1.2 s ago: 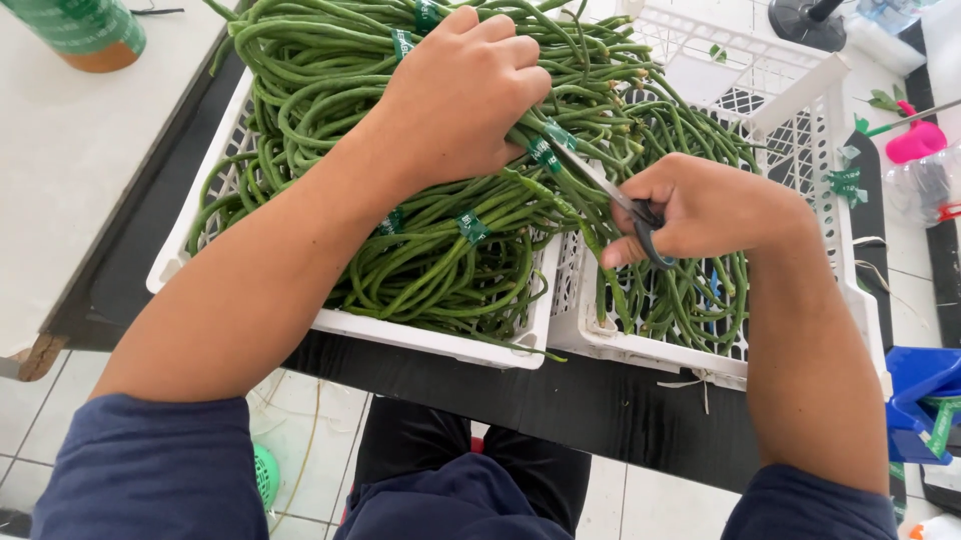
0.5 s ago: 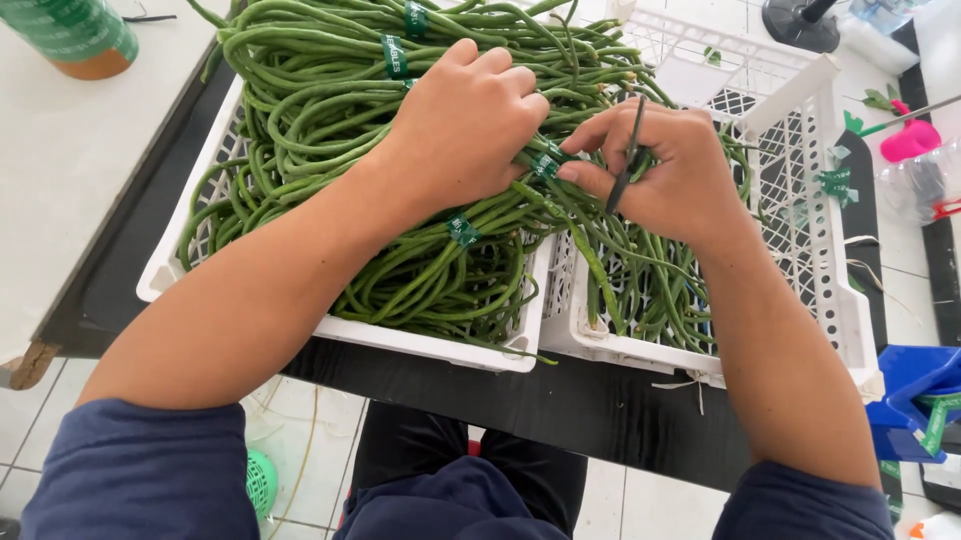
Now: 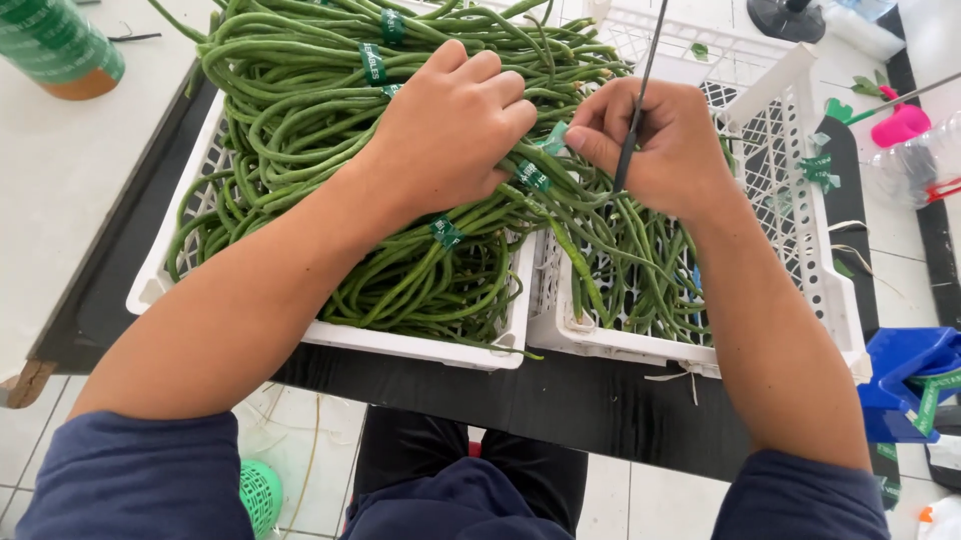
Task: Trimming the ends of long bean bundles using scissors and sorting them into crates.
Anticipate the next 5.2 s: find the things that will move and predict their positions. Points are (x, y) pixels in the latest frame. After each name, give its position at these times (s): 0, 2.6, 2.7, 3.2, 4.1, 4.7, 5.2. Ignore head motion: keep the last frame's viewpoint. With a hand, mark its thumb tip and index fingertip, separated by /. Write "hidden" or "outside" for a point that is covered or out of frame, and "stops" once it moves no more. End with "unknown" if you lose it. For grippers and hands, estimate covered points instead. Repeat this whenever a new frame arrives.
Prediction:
black-handled scissors: (635, 120) (795, 66) (801, 62) (709, 71) (488, 93) (431, 97) (683, 22)
bundle of long beans: (529, 147) (667, 197) (667, 197) (667, 197) hidden hidden hidden
single pale long bean: (565, 240) (539, 203) hidden hidden hidden hidden hidden
bundle of long beans: hidden hidden hidden hidden (500, 61) (494, 49) (626, 24)
left hand: (496, 156)/(499, 129) (418, 136)/(417, 134) unknown
right hand: (571, 138)/(618, 153) (759, 63)/(800, 85) (763, 51)/(805, 79) unknown

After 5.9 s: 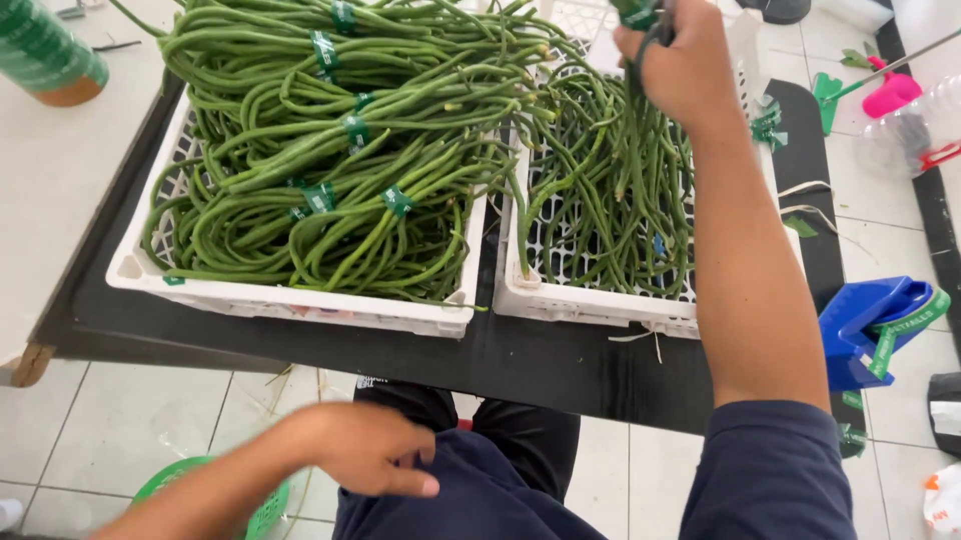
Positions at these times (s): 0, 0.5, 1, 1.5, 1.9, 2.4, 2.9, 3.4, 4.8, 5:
black-handled scissors: (655, 30) (626, 52) (572, 63) (572, 70) (557, 108) (571, 125) (559, 119) (567, 113) (822, 6) (908, 48)
bundle of long beans: (640, 52) (594, 55) (530, 93) (537, 99) (506, 62) (503, 48) (509, 70) (505, 64) (556, 62) (655, 78)
green tape band: (638, 15) (602, 27) (520, 92) (529, 105) (493, 61) (488, 46) (495, 71) (461, 87) (744, 29) (835, 65)
left hand: (434, 492)/(416, 472) (564, 27)/(491, 60) (502, 3)/(540, 18) (535, 93)/(538, 61) (503, 10)/(507, 23) outside (502, 7)/(504, 28) outside/(473, 25) (605, 14)/(607, 40) outside/(706, 5)
right hand: (621, 34)/(633, 33) (579, 37)/(580, 45) (531, 77)/(545, 91) (533, 60)/(546, 80) (527, 174)/(559, 136) (547, 182)/(566, 159) (533, 170)/(572, 147) (541, 166)/(565, 158) (795, 22)/(808, 26) (902, 79)/(914, 65)

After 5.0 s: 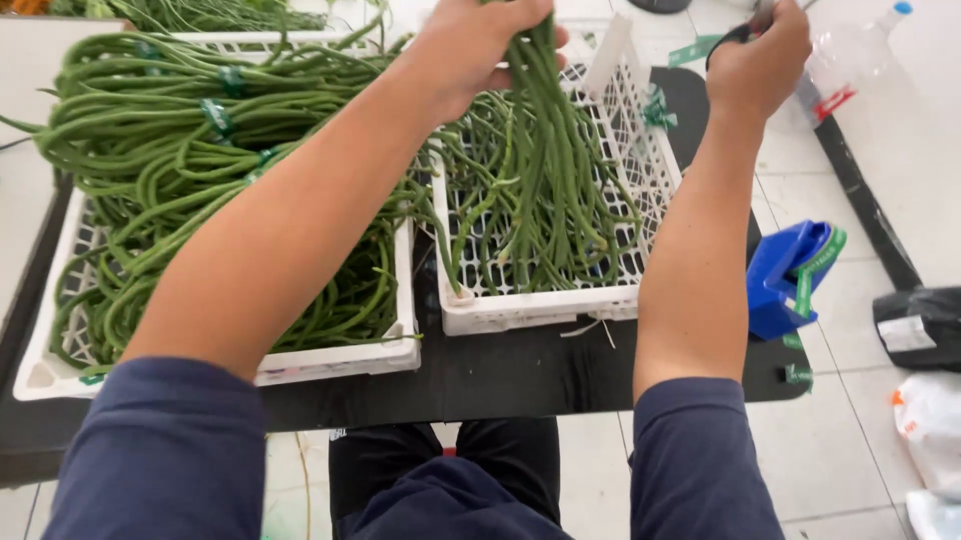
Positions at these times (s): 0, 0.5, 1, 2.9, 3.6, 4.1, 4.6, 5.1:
black-handled scissors: (748, 27) (719, 50) (678, 71) (546, 45) (479, 162) (472, 145) (468, 154) (470, 156)
bundle of long beans: (536, 90) (555, 170) (554, 171) (554, 171) hidden hidden hidden hidden
bundle of long beans: hidden hidden (259, 103) (388, 92) (386, 128) (378, 114) (413, 135) (410, 136)
green tape band: (694, 51) (667, 103) (654, 116) hidden hidden hidden hidden hidden
green tape band: hidden hidden hidden (388, 95) (380, 127) (370, 111) (405, 134) (402, 134)
left hand: (547, 10)/(549, 23) (575, 98)/(527, 80) (284, 77)/(240, 80) (355, 16)/(358, 43) (376, 149)/(345, 108) (356, 136)/(327, 111) (375, 148)/(365, 135) (384, 157)/(372, 130)
right hand: (752, 54)/(755, 40) (720, 79)/(715, 71) (645, 94)/(666, 92) (505, 44)/(520, 52) (477, 216)/(510, 170) (464, 197)/(504, 155) (461, 207)/(500, 158) (493, 174)/(501, 172)

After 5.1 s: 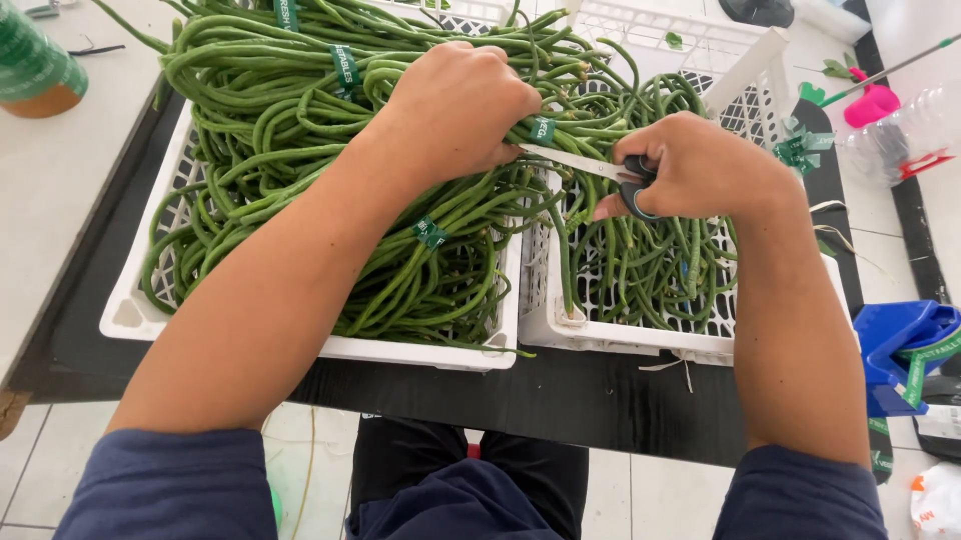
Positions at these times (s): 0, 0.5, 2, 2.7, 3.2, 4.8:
black-handled scissors: (619, 172) (667, 119) (860, 60) (843, 112) (822, 115) (862, 40)
bundle of long beans: (532, 129) (532, 131) (586, 127) (665, 197) stops
bundle of long beans: hidden hidden hidden hidden (394, 65) (517, 52)
green tape band: (542, 131) (542, 134) (794, 79) (791, 152) (790, 150) hidden
left hand: (514, 151)/(509, 120) (509, 154)/(491, 134) (591, 70)/(613, 90) (622, 113)/(728, 75) (429, 63)/(403, 22) (503, 74)/(496, 50)
right hand: (639, 197)/(653, 198) (591, 142)/(652, 128) (843, 78)/(856, 59) (821, 134)/(842, 128) (784, 118)/(803, 133) outside/(860, 10)

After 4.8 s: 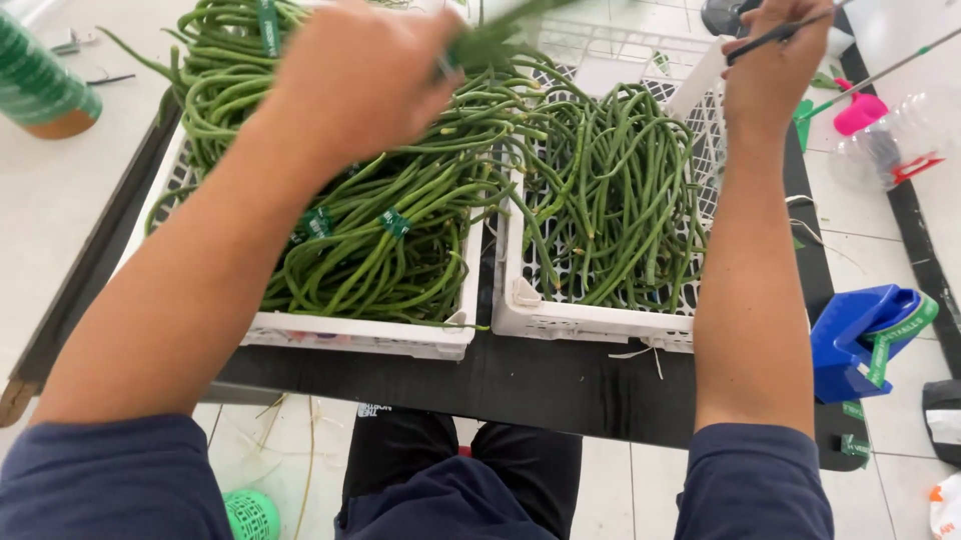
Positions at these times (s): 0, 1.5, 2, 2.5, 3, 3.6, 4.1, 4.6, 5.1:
black-handled scissors: (773, 33) (547, 181) (545, 175) (539, 177) (535, 177) (536, 180) (529, 155) (516, 144) (589, 82)
bundle of long beans: (458, 52) (401, 120) (404, 115) (409, 124) (408, 125) (419, 126) (421, 121) (428, 118) (458, 119)
green tape band: (447, 63) (459, 137) (468, 140) (466, 146) (466, 148) (465, 149) (470, 138) (470, 130) (521, 96)
left hand: (446, 71)/(440, 51) (436, 125)/(433, 119) (448, 129)/(449, 125) (445, 133)/(471, 134) (445, 133)/(472, 135) (444, 134)/(471, 138) (448, 131)/(459, 109) (454, 147)/(456, 122) (432, 137)/(431, 110)
right hand: outside/(770, 8) (532, 238)/(580, 194) (536, 234)/(575, 183) (533, 218)/(570, 195) (526, 219)/(574, 184) (532, 214)/(575, 184) (477, 167)/(525, 150) (476, 137)/(506, 148) (546, 79)/(572, 99)

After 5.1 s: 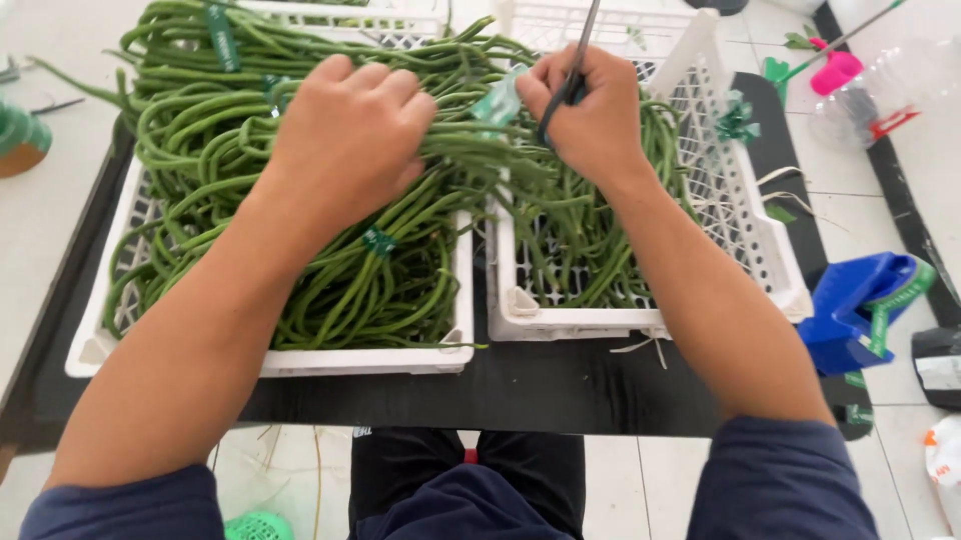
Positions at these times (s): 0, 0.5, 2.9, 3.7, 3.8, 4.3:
black-handled scissors: (572, 78) (833, 48) (749, 31) (526, 116) (542, 109) (485, 165)
bundle of long beans: (435, 138) (697, 122) (509, 193) stops
bundle of long beans: hidden hidden (322, 138) (327, 94) (334, 85) (398, 103)
green tape band: (500, 99) (767, 82) hidden hidden hidden hidden
left hand: (408, 149)/(405, 121) (591, 52)/(610, 36) (334, 207)/(309, 145) (287, 100)/(304, 77) (293, 90)/(316, 52) (367, 109)/(390, 81)
right hand: (525, 78)/(555, 98) (822, 72)/(822, 57) outside/(740, 23) (489, 105)/(520, 95) (516, 76)/(527, 86) (473, 227)/(496, 177)

